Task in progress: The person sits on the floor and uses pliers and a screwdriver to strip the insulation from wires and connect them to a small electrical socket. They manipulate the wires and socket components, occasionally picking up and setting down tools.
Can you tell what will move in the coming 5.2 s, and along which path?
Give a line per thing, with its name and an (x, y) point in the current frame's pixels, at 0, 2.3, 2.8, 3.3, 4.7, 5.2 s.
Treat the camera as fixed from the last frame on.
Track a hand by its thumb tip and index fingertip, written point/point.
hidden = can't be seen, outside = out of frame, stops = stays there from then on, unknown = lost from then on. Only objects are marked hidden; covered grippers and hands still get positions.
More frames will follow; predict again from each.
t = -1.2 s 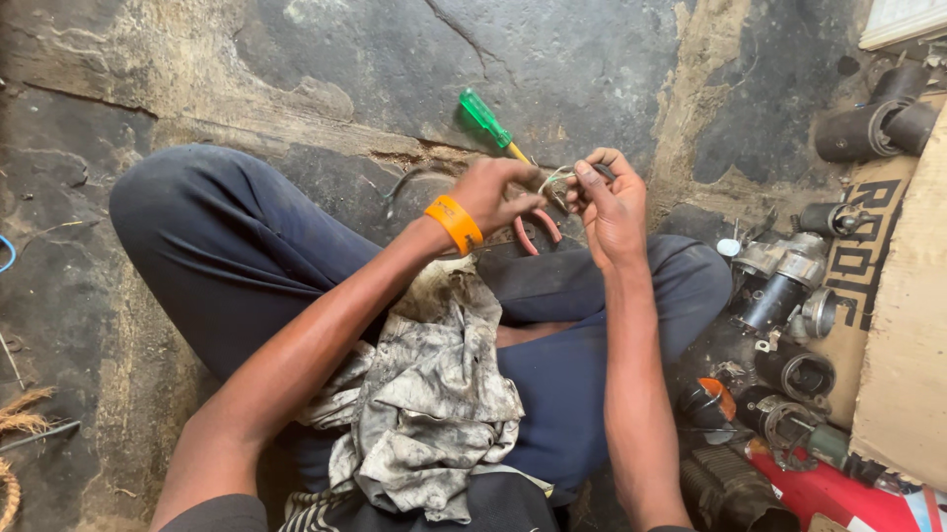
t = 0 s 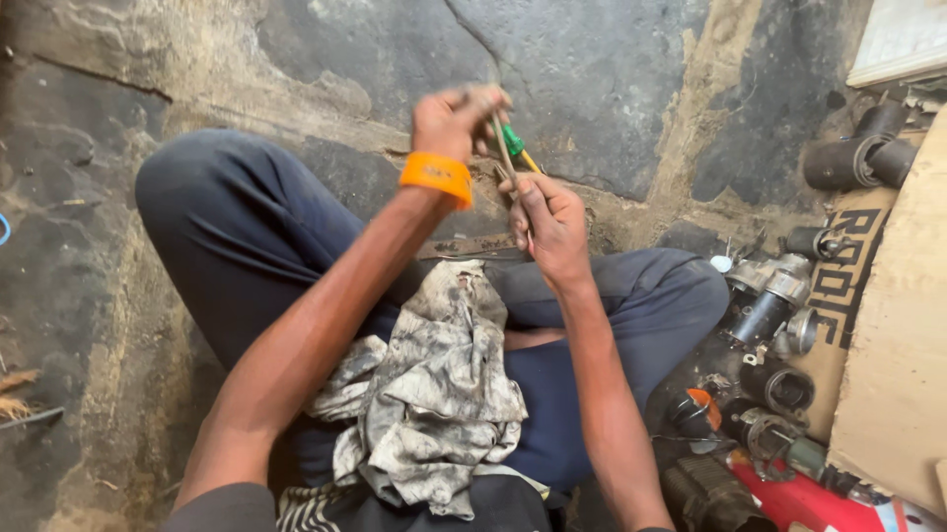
grey cable with coloured inner wires: (503, 148) (484, 219) (514, 221) (508, 206) (374, 189) (504, 173)
left hand: (487, 89)/(498, 98) (414, 64)/(429, 53) (500, 244)/(504, 240) (511, 216)/(500, 206) (512, 204)/(505, 205) (497, 178)/(494, 173)
right hand: (525, 186)/(502, 194) (525, 229)/(501, 210) (519, 206)/(507, 193) (526, 195)/(519, 178) (529, 179)/(530, 182) (535, 166)/(519, 166)

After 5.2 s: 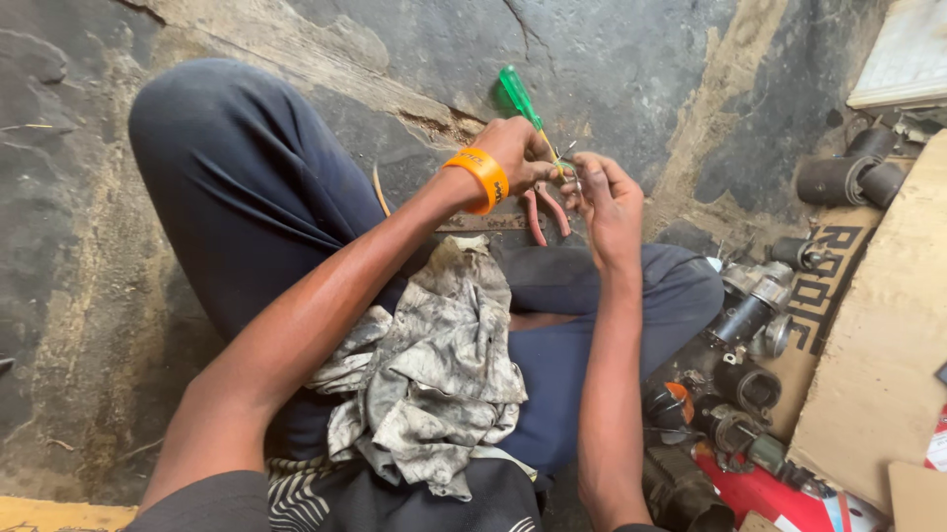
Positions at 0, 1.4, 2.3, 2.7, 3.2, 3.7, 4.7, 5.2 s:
grey cable with coloured inner wires: (559, 168) (488, 122) (583, 133) (589, 139) (569, 116) (580, 156) (517, 121) (514, 118)
left hand: (552, 172)/(546, 167) (592, 174)/(589, 190) (572, 129)/(568, 133) (577, 143)/(577, 133) (558, 119)/(551, 121) (573, 166)/(564, 157) (571, 190)/(563, 186) (569, 191)/(556, 189)
right hand: (592, 166)/(574, 164) (620, 173)/(602, 212) (636, 174)/(575, 203) (634, 184)/(594, 202) (640, 186)/(656, 158) (612, 186)/(618, 171) (599, 190)/(620, 163) (661, 177)/(649, 195)

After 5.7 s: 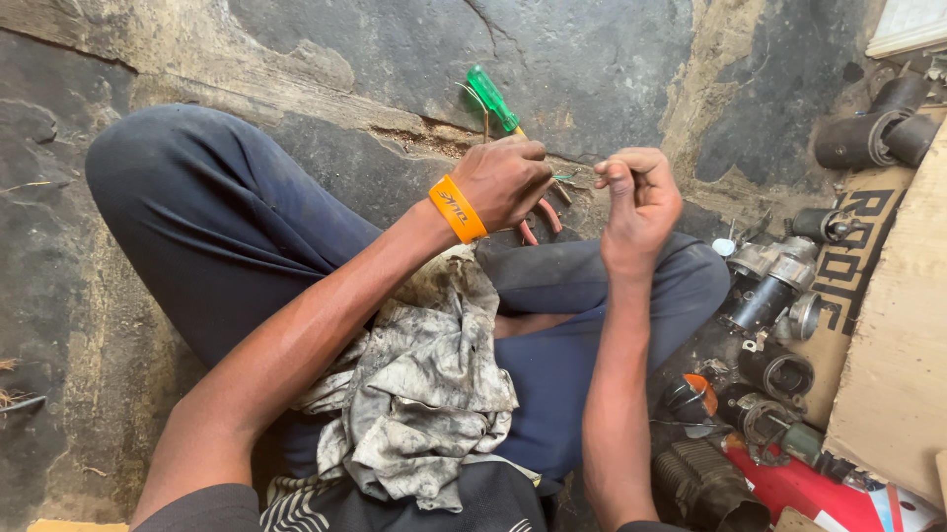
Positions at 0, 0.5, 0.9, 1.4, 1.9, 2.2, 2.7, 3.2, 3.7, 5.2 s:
grey cable with coloured inner wires: (485, 118) (486, 122) (476, 139) (567, 169) (572, 174) (474, 195) (474, 190) (473, 190) (476, 199) (483, 177)
pink-handled pliers: (537, 214) (537, 214) (537, 214) (537, 214) (537, 214) (537, 214) (484, 219) (519, 233) (487, 201) (499, 189)
left hand: (549, 185)/(536, 184) (553, 183)/(549, 181) (556, 175)/(549, 177) (551, 175)/(546, 173) (552, 179)/(551, 183) (502, 68)/(506, 99) (467, 54)/(488, 72) (473, 71)/(493, 78) (501, 105)/(504, 104) (501, 100)/(504, 111)
right hand: (612, 163)/(610, 166) (567, 176)/(572, 156) (570, 171)/(568, 179) (572, 180)/(584, 141) (573, 198)/(585, 157) (574, 185)/(577, 167) (506, 213)/(531, 188) (555, 197)/(541, 201) (534, 220)/(515, 175) (502, 197)/(501, 197)

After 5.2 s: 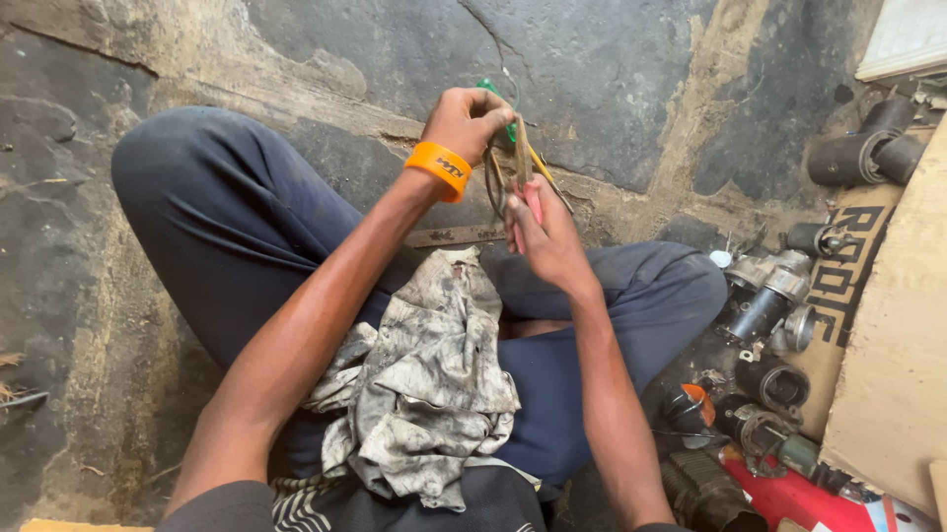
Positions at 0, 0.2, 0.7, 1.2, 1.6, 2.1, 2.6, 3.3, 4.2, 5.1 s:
grey cable with coloured inner wires: (493, 180) (500, 190) (480, 173) (449, 194) (440, 252) (406, 295) (393, 318) (345, 303) (334, 302) (333, 298)
pink-handled pliers: (525, 174) (530, 185) (543, 178) (506, 201) (526, 241) (497, 215) (471, 213) (436, 243) (429, 235) (414, 247)
left hand: (512, 109)/(514, 119) (512, 125)/(511, 131) (466, 105)/(459, 101) (434, 153)/(432, 156) (412, 210)/(430, 197) (450, 234)/(466, 236) (454, 251)/(458, 258) (435, 198)/(426, 187) (437, 196)/(429, 185) (426, 209)/(426, 192)
right hand: (511, 199)/(510, 199) (521, 206)/(523, 196) (529, 193)/(520, 179) (477, 217)/(491, 200) (496, 233)/(512, 206) (486, 219)/(474, 199) (473, 228)/(458, 219) (449, 267)/(442, 223) (448, 258)/(443, 202) (442, 265)/(439, 197)

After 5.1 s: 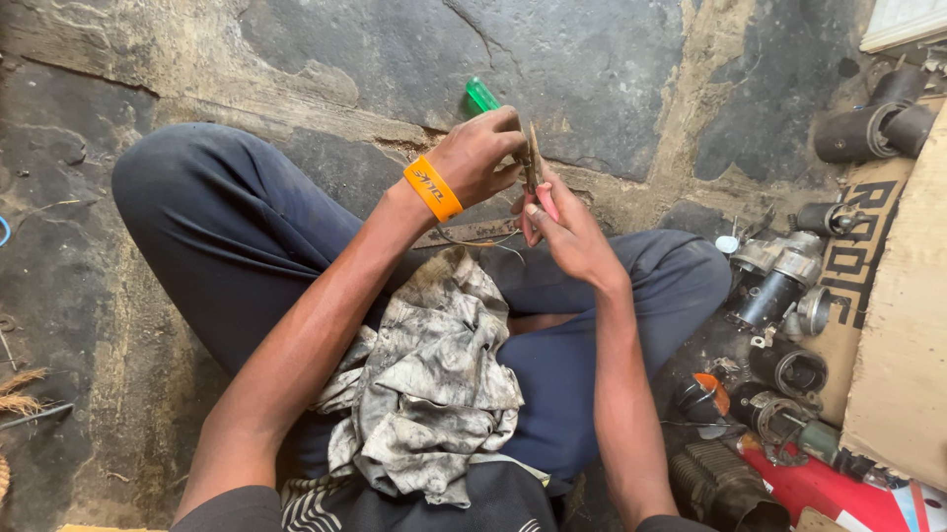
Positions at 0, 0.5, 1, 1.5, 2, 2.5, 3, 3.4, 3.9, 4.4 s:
grey cable with coloured inner wires: (450, 236) (449, 231) (511, 140) (490, 115) (511, 96) (514, 108) (510, 110) (514, 123) (535, 142) (541, 127)
pink-handled pliers: (534, 176) (527, 177) (539, 163) (535, 155) (555, 143) (526, 185) (506, 180) stops
left hand: (517, 165)/(517, 152) (516, 170)/(516, 153) (531, 142)/(499, 130) (530, 151)/(520, 168) (518, 150)/(517, 164) (517, 158)/(520, 155) (517, 163)/(518, 158) (533, 173)/(521, 187) (557, 200)/(539, 218) (545, 202)/(526, 216)
right hand: (530, 207)/(524, 157) (527, 210)/(517, 167) (504, 206)/(522, 194) (502, 192)/(520, 197) (527, 177)/(532, 190) (513, 197)/(523, 178) (529, 170)/(524, 165) (553, 161)/(552, 157) (577, 148)/(604, 155) (598, 134)/(602, 131)

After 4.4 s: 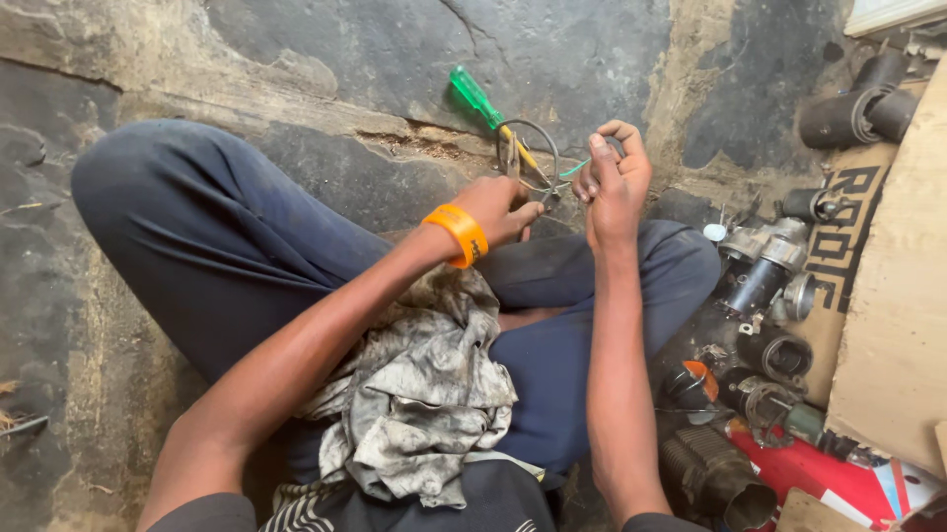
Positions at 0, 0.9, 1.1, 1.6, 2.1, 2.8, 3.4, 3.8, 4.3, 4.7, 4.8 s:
grey cable with coloured inner wires: (539, 130) (511, 136) (510, 131) (521, 119) (516, 120) (526, 113) (523, 134) (530, 134) (590, 193) (576, 263) (544, 262)
left hand: (543, 205)/(524, 219) (511, 157)/(512, 152) (527, 163)/(526, 150) (509, 172)/(513, 159) (521, 171)/(507, 161) (517, 169)/(513, 157) (540, 185)/(522, 189) (551, 190)/(539, 200) (569, 253)/(554, 258) (529, 343)/(506, 345) (477, 360)/(459, 365)
right hand: (596, 137)/(599, 134) (520, 192)/(542, 128) (524, 190)/(548, 126) (560, 172)/(579, 138) (533, 180)/(538, 149) (538, 177)/(530, 173) (560, 145)/(558, 185) (574, 134)/(570, 180) (653, 131)/(634, 168) (679, 134)/(658, 168) (676, 135)/(655, 167)

